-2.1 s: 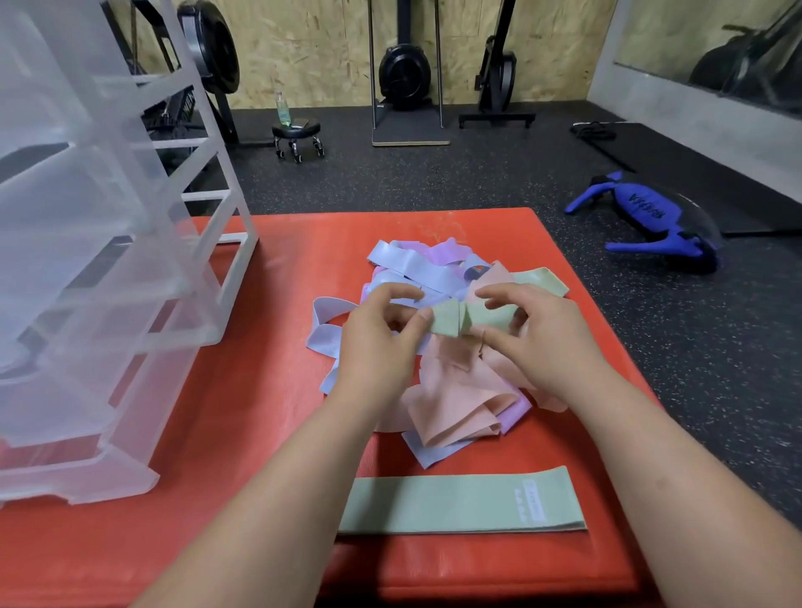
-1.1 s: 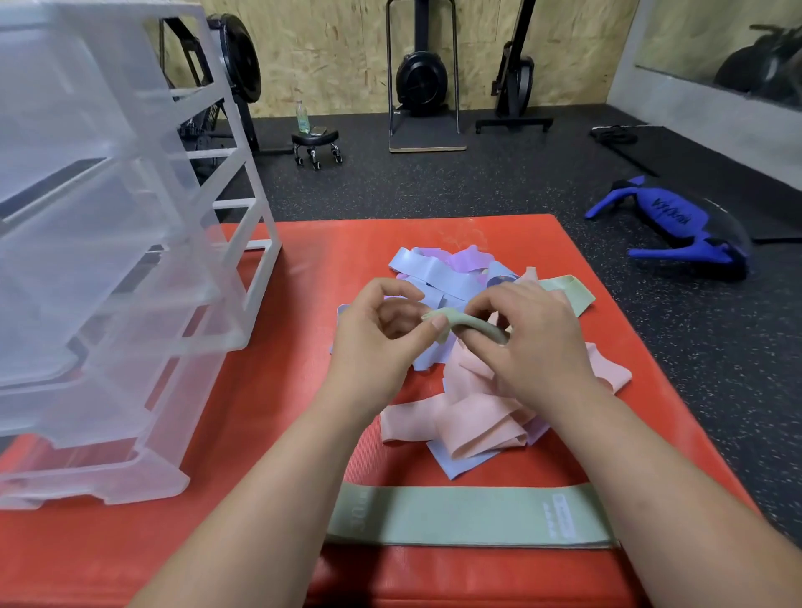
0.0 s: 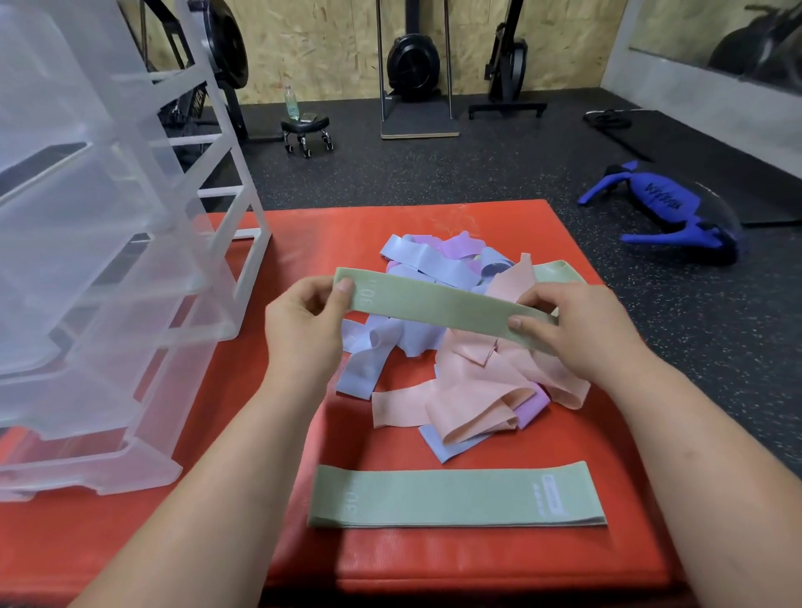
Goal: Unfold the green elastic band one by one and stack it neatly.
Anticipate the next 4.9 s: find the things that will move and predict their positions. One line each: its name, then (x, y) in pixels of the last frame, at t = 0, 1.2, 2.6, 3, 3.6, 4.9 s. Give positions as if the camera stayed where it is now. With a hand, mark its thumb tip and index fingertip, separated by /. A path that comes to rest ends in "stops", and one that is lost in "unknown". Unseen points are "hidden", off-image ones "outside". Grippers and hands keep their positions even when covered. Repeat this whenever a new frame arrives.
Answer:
green elastic band: (441, 305) (455, 470) (456, 496) stops
green elastic band: (558, 273) (558, 273) (558, 273) (558, 273) (558, 273) (445, 285)
left hand: (342, 282)/(349, 285) (321, 464)/(313, 454) (354, 543)/(358, 446) (417, 422)/(409, 356) (443, 362)/(446, 330) (413, 282)/(410, 266)
right hand: (514, 321)/(519, 314) (586, 465)/(597, 446) (564, 541)/(548, 461) (542, 383)/(544, 361) (524, 314)/(520, 316) (500, 324)/(501, 280)

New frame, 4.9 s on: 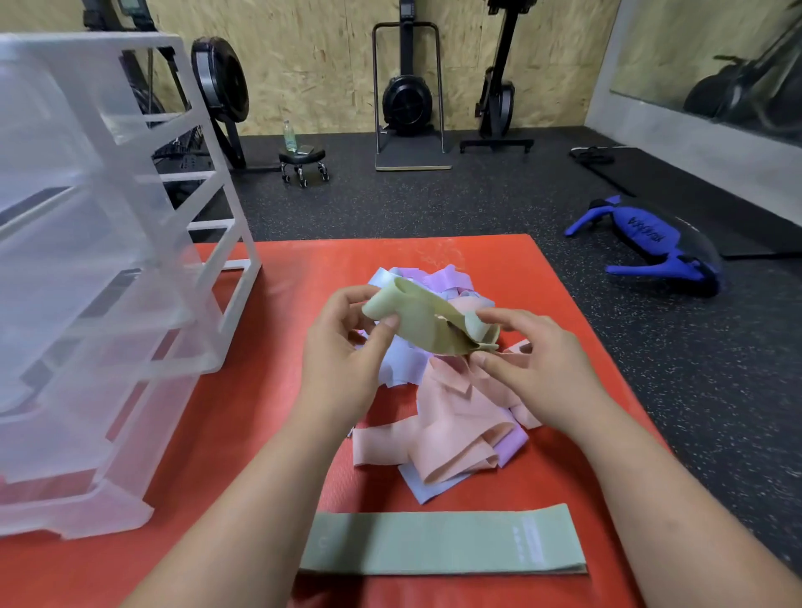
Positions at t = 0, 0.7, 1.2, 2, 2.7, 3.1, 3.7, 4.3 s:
green elastic band: (429, 318) (424, 359) (429, 367) (434, 366) (443, 344) (431, 350) (463, 327) (455, 327)
left hand: (392, 320)/(388, 305) (389, 413)/(393, 385) (403, 377)/(402, 366) (397, 338)/(403, 323) (419, 346)/(417, 328) (414, 359)/(405, 334) (404, 380)/(386, 378) (365, 379)/(367, 370)
right hand: (479, 361)/(479, 318) (465, 350)/(470, 331) (449, 339)/(445, 336) (426, 347)/(429, 335) (444, 330)/(451, 303) (440, 360)/(438, 321) (511, 301)/(510, 289) (513, 305)/(514, 295)

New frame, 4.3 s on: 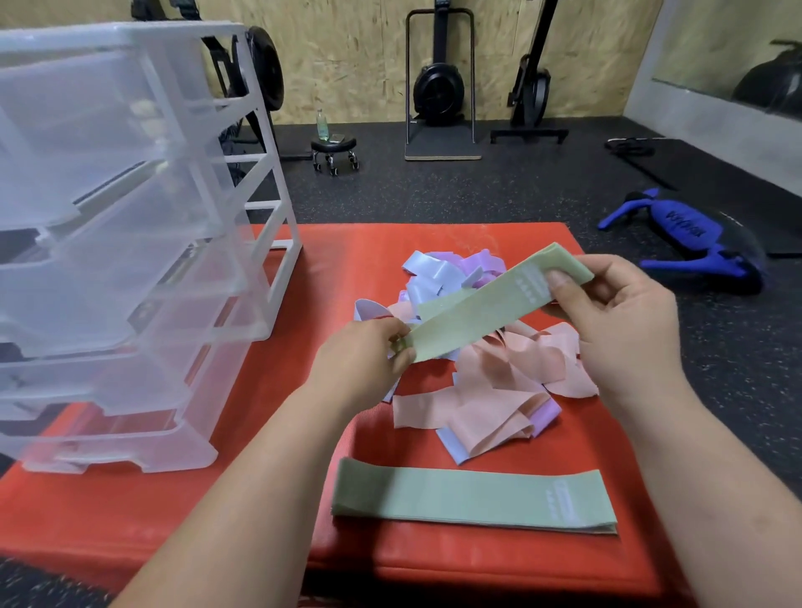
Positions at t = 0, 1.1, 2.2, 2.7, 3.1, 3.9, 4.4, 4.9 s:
green elastic band: (491, 307) (492, 321) (503, 352) (490, 335) (488, 341) (504, 351) (488, 356) (483, 442)
left hand: (408, 347)/(409, 340) (373, 318)/(380, 309) (377, 354)/(386, 350) (363, 324)/(361, 329) (367, 329)/(365, 332) (382, 366)/(391, 329) (365, 349)/(361, 329) (351, 414)/(344, 409)
right hand: (558, 278)/(559, 269) (584, 311)/(582, 304) (594, 342)/(591, 334) (589, 343)/(586, 334) (590, 342)/(586, 333) (603, 345)/(605, 332) (608, 349)/(603, 341) (614, 443)/(627, 438)

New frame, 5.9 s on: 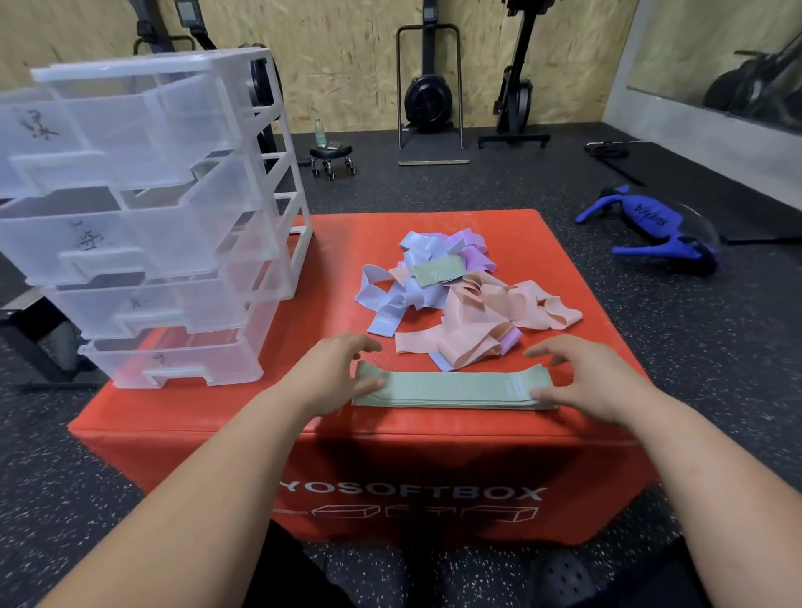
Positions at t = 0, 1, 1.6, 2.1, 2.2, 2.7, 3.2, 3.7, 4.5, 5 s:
green elastic band: (439, 271) (439, 271) (439, 271) (434, 259) (437, 259) (426, 275) (418, 264) (441, 263) (456, 324) (451, 381)
left hand: (379, 381)/(378, 348) (396, 302)/(395, 283) (417, 281)/(418, 269) (432, 269)/(423, 256) (433, 273)/(432, 272) (396, 264)/(399, 259) (362, 249)/(364, 242) (357, 253)/(357, 244) (357, 321)/(368, 306) (362, 363)/(367, 359)
right hand: (535, 401)/(526, 361) (473, 324)/(472, 297) (475, 303)/(474, 290) (472, 281)/(473, 268) (462, 283)/(458, 257) (450, 287)/(458, 286) (470, 277)/(473, 273) (502, 273)/(506, 269) (540, 320)/(539, 307) (538, 375)/(539, 360)

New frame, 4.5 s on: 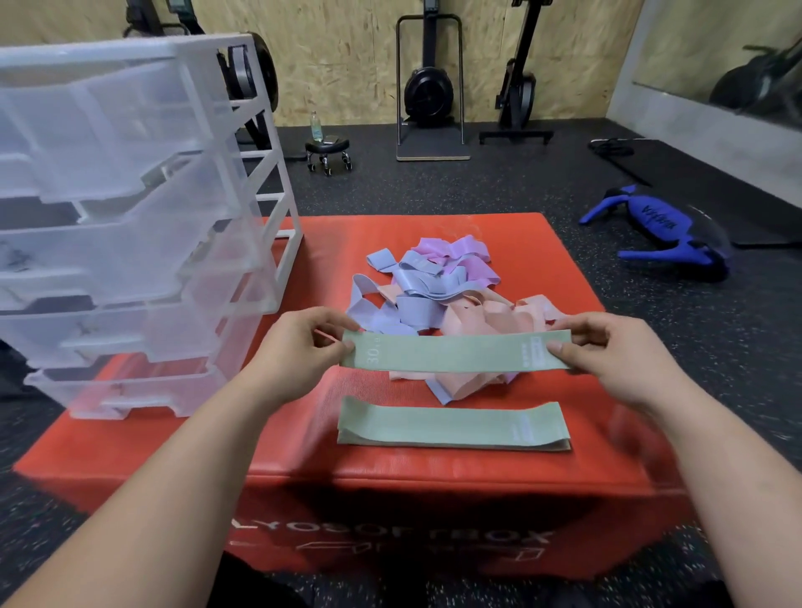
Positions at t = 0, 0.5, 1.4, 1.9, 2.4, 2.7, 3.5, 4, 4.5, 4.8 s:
green elastic band: (456, 352) (450, 418) stops
bunch of pink elastic bands: (489, 321) (489, 321) (489, 321) (489, 321) (472, 326) (506, 291) (565, 329) stops
bunch of blue and purple elastic bands: (436, 276) (436, 276) (436, 276) (436, 276) (436, 276) (436, 276) (438, 269) (487, 265) (491, 281) (491, 281)
light blue elastic band: (373, 311) (373, 311) (373, 311) (373, 311) (373, 311) (388, 301) (385, 293) (382, 297) (381, 302) (469, 264)
left hand: (343, 347)/(357, 332) (349, 397)/(354, 392) (368, 447)/(382, 389) (398, 391)/(392, 351) (404, 343)/(399, 307) (402, 317)/(395, 288) (406, 320)/(394, 287) (391, 314)/(380, 277) (369, 320)/(354, 291) (375, 328)/(366, 301)
right hand: (552, 350)/(552, 335) (550, 414)/(551, 397) (540, 455)/(519, 403) (503, 392)/(499, 354) (500, 342)/(471, 317) (535, 287)/(530, 267) (463, 279)/(452, 273) (466, 313)/(473, 285) (417, 323)/(414, 323) (523, 282)/(526, 261)

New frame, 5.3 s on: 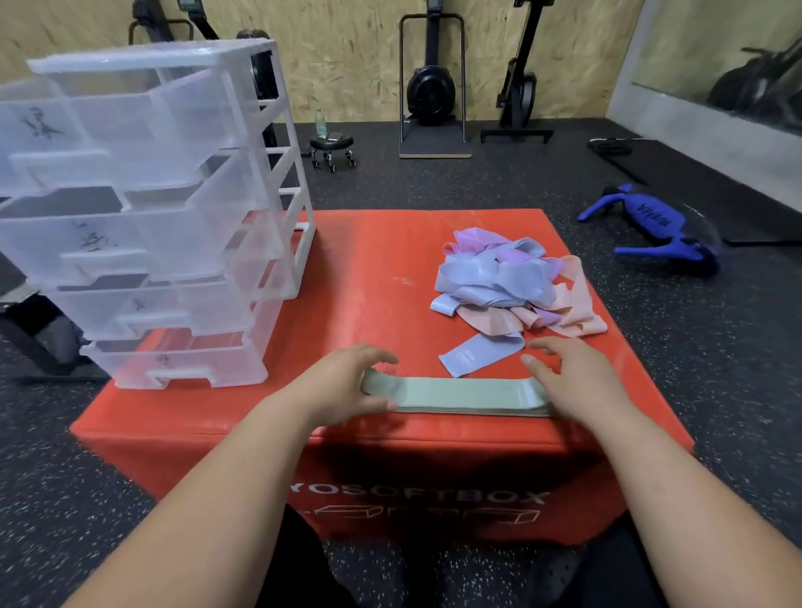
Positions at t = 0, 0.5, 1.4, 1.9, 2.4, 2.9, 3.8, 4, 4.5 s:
stack of green elastic bands: (456, 395) (462, 395) (468, 395) (471, 394) (475, 392) (452, 381) (374, 382) (378, 384) (388, 385)
left hand: (395, 403)/(396, 357) (390, 414)/(396, 370) (400, 394)/(399, 390) (405, 382)/(426, 372) (499, 348)/(487, 351) (460, 365)/(449, 339) (324, 367)/(317, 355) (326, 375)/(332, 348) (371, 408)/(372, 364)
right hand: (522, 360)/(525, 348) (535, 423)/(524, 384) (543, 397)/(559, 400) (541, 379)/(542, 361) (506, 374)/(515, 347) (467, 413)/(465, 339) (397, 404)/(391, 360) (396, 406)/(392, 358) (389, 407)/(385, 362)

